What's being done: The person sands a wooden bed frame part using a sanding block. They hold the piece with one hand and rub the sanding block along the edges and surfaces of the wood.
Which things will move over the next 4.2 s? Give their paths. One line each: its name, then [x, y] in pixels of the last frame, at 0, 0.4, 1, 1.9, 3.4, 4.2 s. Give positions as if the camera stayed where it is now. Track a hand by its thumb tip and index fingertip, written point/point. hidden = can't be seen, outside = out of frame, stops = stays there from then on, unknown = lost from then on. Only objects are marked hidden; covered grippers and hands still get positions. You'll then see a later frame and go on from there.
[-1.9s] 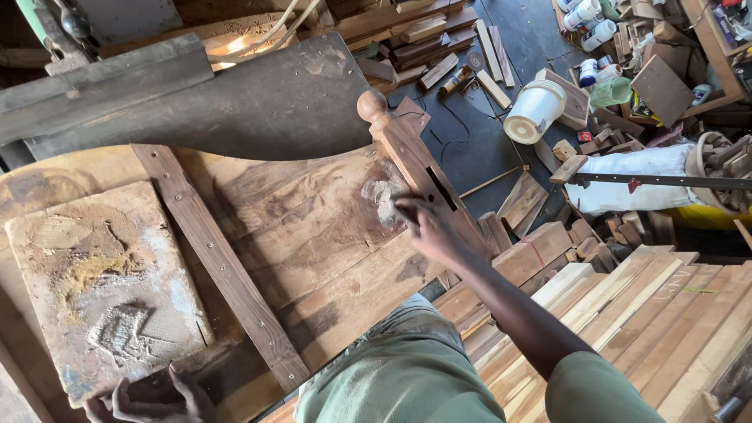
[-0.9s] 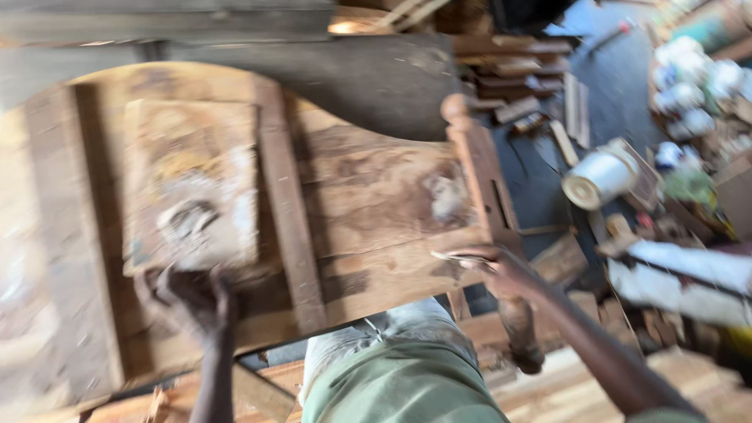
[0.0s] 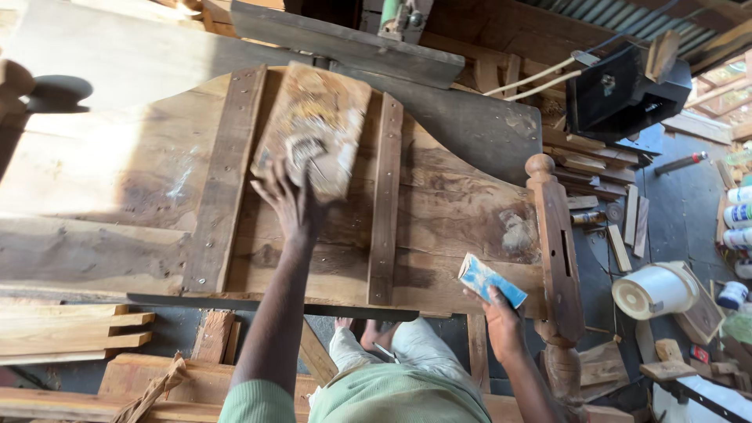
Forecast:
wooden mixing board with filler paste: [310, 132] [308, 111] stops
flat blue filler scraper: [491, 282] [502, 288] [492, 304] [411, 284] [433, 237] [410, 246]
left hand: [341, 202]/[300, 158] [340, 246]/[327, 222] [342, 337]/[350, 304] [246, 210]/[218, 196] [243, 210]/[211, 202] [234, 215]/[211, 207]
right hand: [491, 288]/[480, 280] [504, 303]/[497, 297] [488, 313]/[481, 308] [421, 285]/[400, 259] [462, 265]/[438, 238] [441, 259]/[408, 261]

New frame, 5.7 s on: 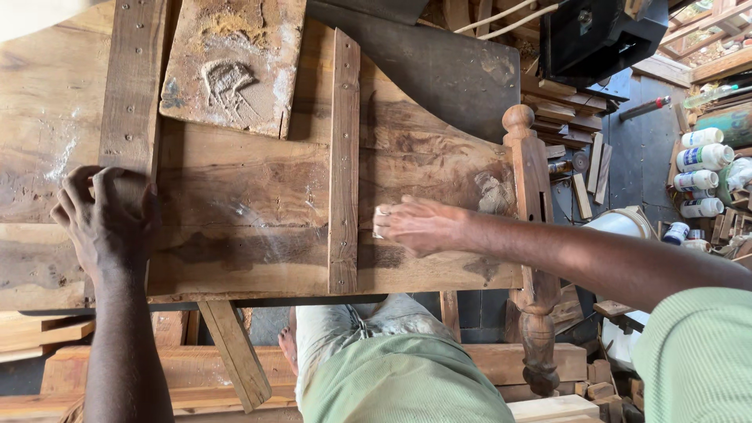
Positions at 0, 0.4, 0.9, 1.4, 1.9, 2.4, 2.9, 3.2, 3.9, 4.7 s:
flat blue filler scraper: [381, 222] [442, 242] [368, 223] [372, 227] [418, 230] [368, 222] [456, 216] [446, 183] [415, 162] [240, 100]
left hand: [146, 199]/[116, 188] [146, 193]/[114, 183] [149, 193]/[113, 183] [149, 198]/[115, 188] [151, 194]/[117, 184] [149, 192]/[109, 180] [145, 188]/[107, 178] [142, 177]/[104, 169] [147, 177]/[107, 169] [188, 152]/[176, 99]
right hand: [409, 232]/[391, 227] [464, 248]/[442, 245] [398, 251]/[370, 235] [392, 252]/[370, 234] [439, 253]/[425, 240] [392, 239]/[367, 235] [452, 227]/[437, 225] [483, 164]/[440, 170] [421, 199]/[415, 161] [273, 112]/[239, 96]

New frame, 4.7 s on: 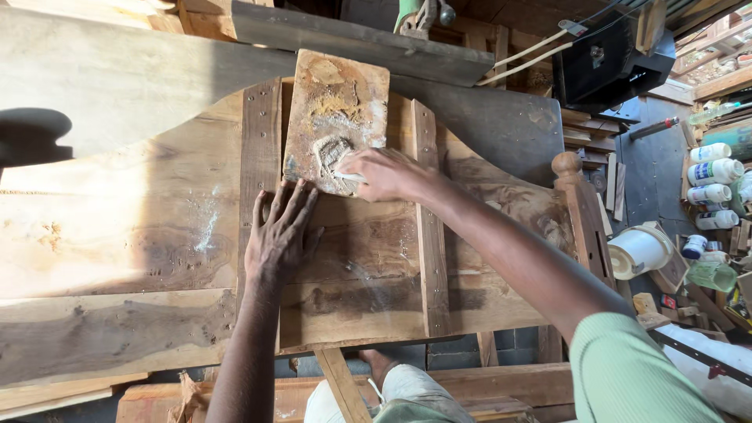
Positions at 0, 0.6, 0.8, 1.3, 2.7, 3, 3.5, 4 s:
flat blue filler scraper: [350, 175] [370, 179] [360, 168] [473, 196] [445, 224] [456, 227] [465, 242] [471, 221]
right hand: [380, 184]/[347, 171] [400, 188]/[369, 181] [387, 174]/[359, 167] [487, 191]/[459, 174] [452, 245]/[442, 212] [473, 250]/[454, 215] [480, 262]/[462, 232] [489, 253]/[472, 224]

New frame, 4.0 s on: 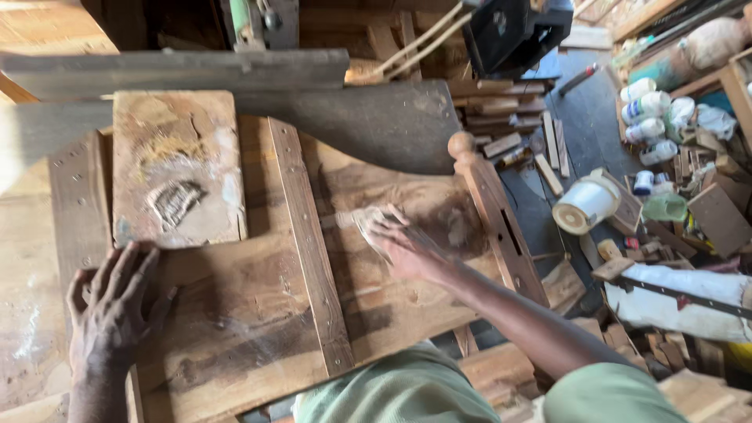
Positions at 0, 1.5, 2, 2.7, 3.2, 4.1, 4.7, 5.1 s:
flat blue filler scraper: [371, 229] [327, 215] [398, 196] [441, 185] [454, 174] [343, 219] [345, 220] [405, 218]
right hand: [397, 259]/[372, 232] [334, 228]/[339, 227] [407, 184]/[385, 193] [459, 197]/[432, 183] [455, 201]/[449, 164] [362, 234]/[345, 232] [380, 231]/[348, 236] [433, 218]/[412, 220]

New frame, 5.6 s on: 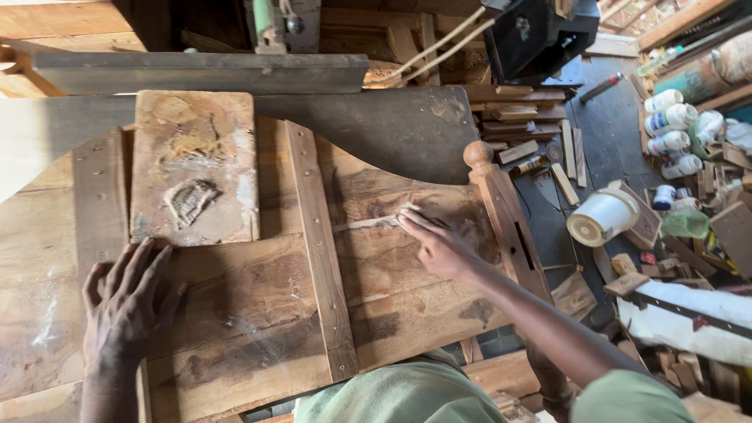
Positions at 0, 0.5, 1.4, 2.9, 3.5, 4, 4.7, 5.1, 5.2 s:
wooden mixing board with filler paste: [195, 166] [195, 166] [195, 166] [239, 159] [405, 231] [427, 233] stops
flat blue filler scraper: [410, 216] [433, 213] [454, 218] [437, 361] outside outside [281, 346] [294, 323] [292, 327]
left hand: [183, 287]/[164, 246] [182, 287]/[164, 246] [179, 285]/[161, 243] [217, 224]/[174, 214] [368, 287]/[353, 274] [335, 330]/[347, 324] outside [8, 275]/outside [5, 276]/outside
right hand: [427, 247]/[404, 221] [455, 225]/[438, 224] [473, 217]/[455, 217] [434, 361]/[440, 336] outside/[474, 395] outside/[480, 409] [301, 372]/[272, 343] [303, 363]/[285, 330] [304, 375]/[286, 337]

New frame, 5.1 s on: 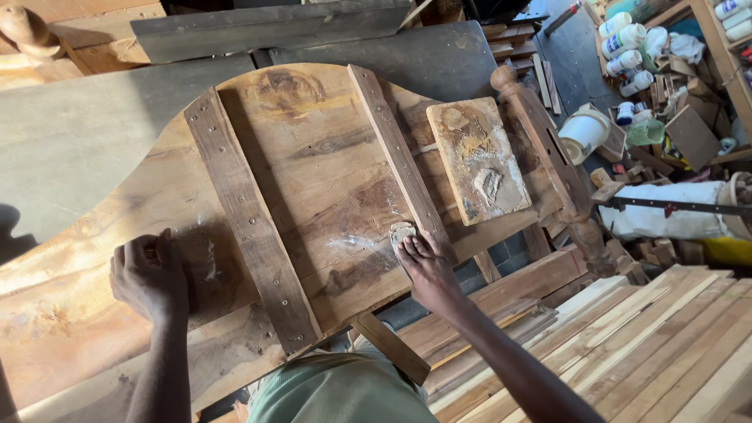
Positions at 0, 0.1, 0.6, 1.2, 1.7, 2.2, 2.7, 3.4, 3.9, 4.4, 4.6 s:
flat blue filler scraper: [404, 240] [404, 242] [427, 235] [423, 228] [378, 260] [404, 239] [384, 249] [399, 243] [390, 270] [373, 267] [388, 270]
left hand: [166, 237]/[158, 252] [165, 237]/[159, 249] [162, 245]/[162, 252] [157, 250]/[160, 259] [162, 249]/[162, 258] [161, 249]/[161, 258] [161, 248]/[161, 255] [146, 253]/[157, 277] [166, 249]/[172, 261] [186, 247]/[177, 262] [179, 245]/[174, 259]
right hand: [419, 270]/[400, 245] [425, 277]/[402, 251] [425, 244]/[431, 244] [422, 235]/[424, 235] [382, 287]/[390, 257] [399, 247]/[399, 236] [384, 259]/[390, 237] [396, 251]/[396, 240] [410, 267]/[381, 258] [376, 280]/[370, 260] [389, 274]/[384, 255]

